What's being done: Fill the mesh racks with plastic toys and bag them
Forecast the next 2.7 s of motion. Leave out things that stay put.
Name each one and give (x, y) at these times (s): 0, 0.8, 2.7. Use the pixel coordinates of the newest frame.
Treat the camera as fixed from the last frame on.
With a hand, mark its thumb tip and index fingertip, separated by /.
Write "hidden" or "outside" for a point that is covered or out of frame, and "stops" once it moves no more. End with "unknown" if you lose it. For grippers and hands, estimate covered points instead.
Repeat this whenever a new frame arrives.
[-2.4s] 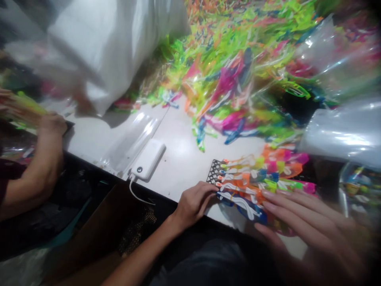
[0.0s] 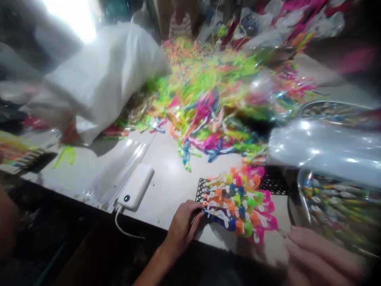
black mesh rack with colorful toys: (235, 203) (244, 216) (245, 222)
left hand: (200, 216)/(204, 207) (199, 217)/(206, 213) (195, 171)/(186, 162)
right hand: (292, 250)/(286, 246) (266, 193)/(259, 183) (239, 146)/(233, 141)

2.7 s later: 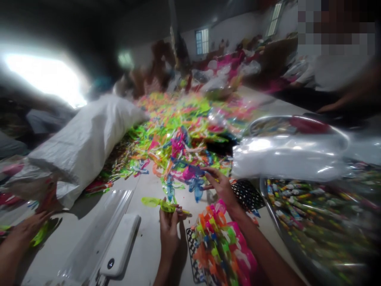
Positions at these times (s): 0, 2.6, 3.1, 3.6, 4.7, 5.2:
black mesh rack with colorful toys: (221, 246) (221, 246) (221, 246) (226, 253) (222, 253) (229, 248)
blue plastic toy: hidden (151, 232) (170, 256) hidden hidden hidden
yellow-green plastic toy: hidden hidden hidden (248, 194) (154, 241) outside
left hand: (177, 208)/(170, 199) (165, 246)/(167, 237) (176, 261)/(184, 248) (190, 261)/(198, 247) (169, 259)/(171, 250) outside/(190, 270)
right hand: (206, 173)/(203, 168) (223, 184)/(221, 183) unknown

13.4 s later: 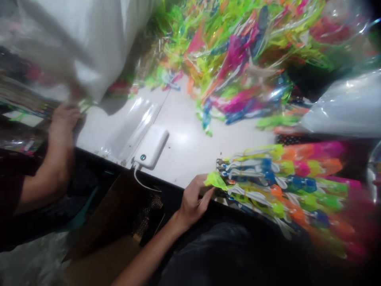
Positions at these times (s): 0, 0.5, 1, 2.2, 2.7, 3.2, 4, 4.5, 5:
black mesh rack with colorful toys: (286, 189) (279, 182) (279, 179) (277, 179) (277, 178) (278, 181) (274, 180) (273, 180) (275, 191)
yellow-green plastic toy: (216, 181) (242, 182) (246, 185) (244, 185) (245, 186) (247, 188) (246, 191) (248, 190) hidden
left hand: (213, 190)/(214, 185) (217, 189)/(225, 183) (220, 188)/(227, 181) (220, 187)/(228, 180) (220, 188)/(229, 182) (221, 191)/(231, 183) (222, 191)/(231, 184) (221, 187)/(227, 182) (208, 186)/(213, 182)

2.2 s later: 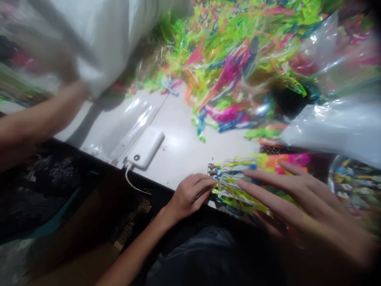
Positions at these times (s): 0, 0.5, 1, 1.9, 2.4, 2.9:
black mesh rack with colorful toys: (261, 183) (261, 182) (262, 185) (258, 185) (258, 184) (259, 195)
left hand: (211, 190)/(219, 183) (211, 191)/(220, 185) (212, 194)/(222, 187) (213, 194)/(221, 188) (212, 191)/(218, 186) (199, 189)/(205, 185)
right hand: (261, 214)/(244, 183) (264, 213)/(254, 185) (270, 212)/(255, 193) unknown

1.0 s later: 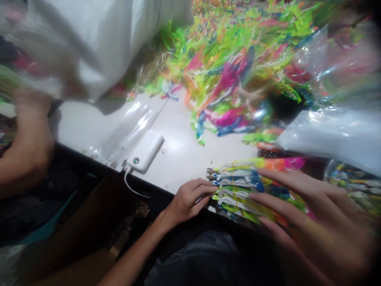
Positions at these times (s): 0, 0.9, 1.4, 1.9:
black mesh rack with colorful toys: (259, 189) (256, 189) (255, 188) (257, 198)
left hand: (210, 197)/(220, 190) (211, 198)/(220, 192) (210, 194)/(216, 190) (198, 193)/(203, 189)

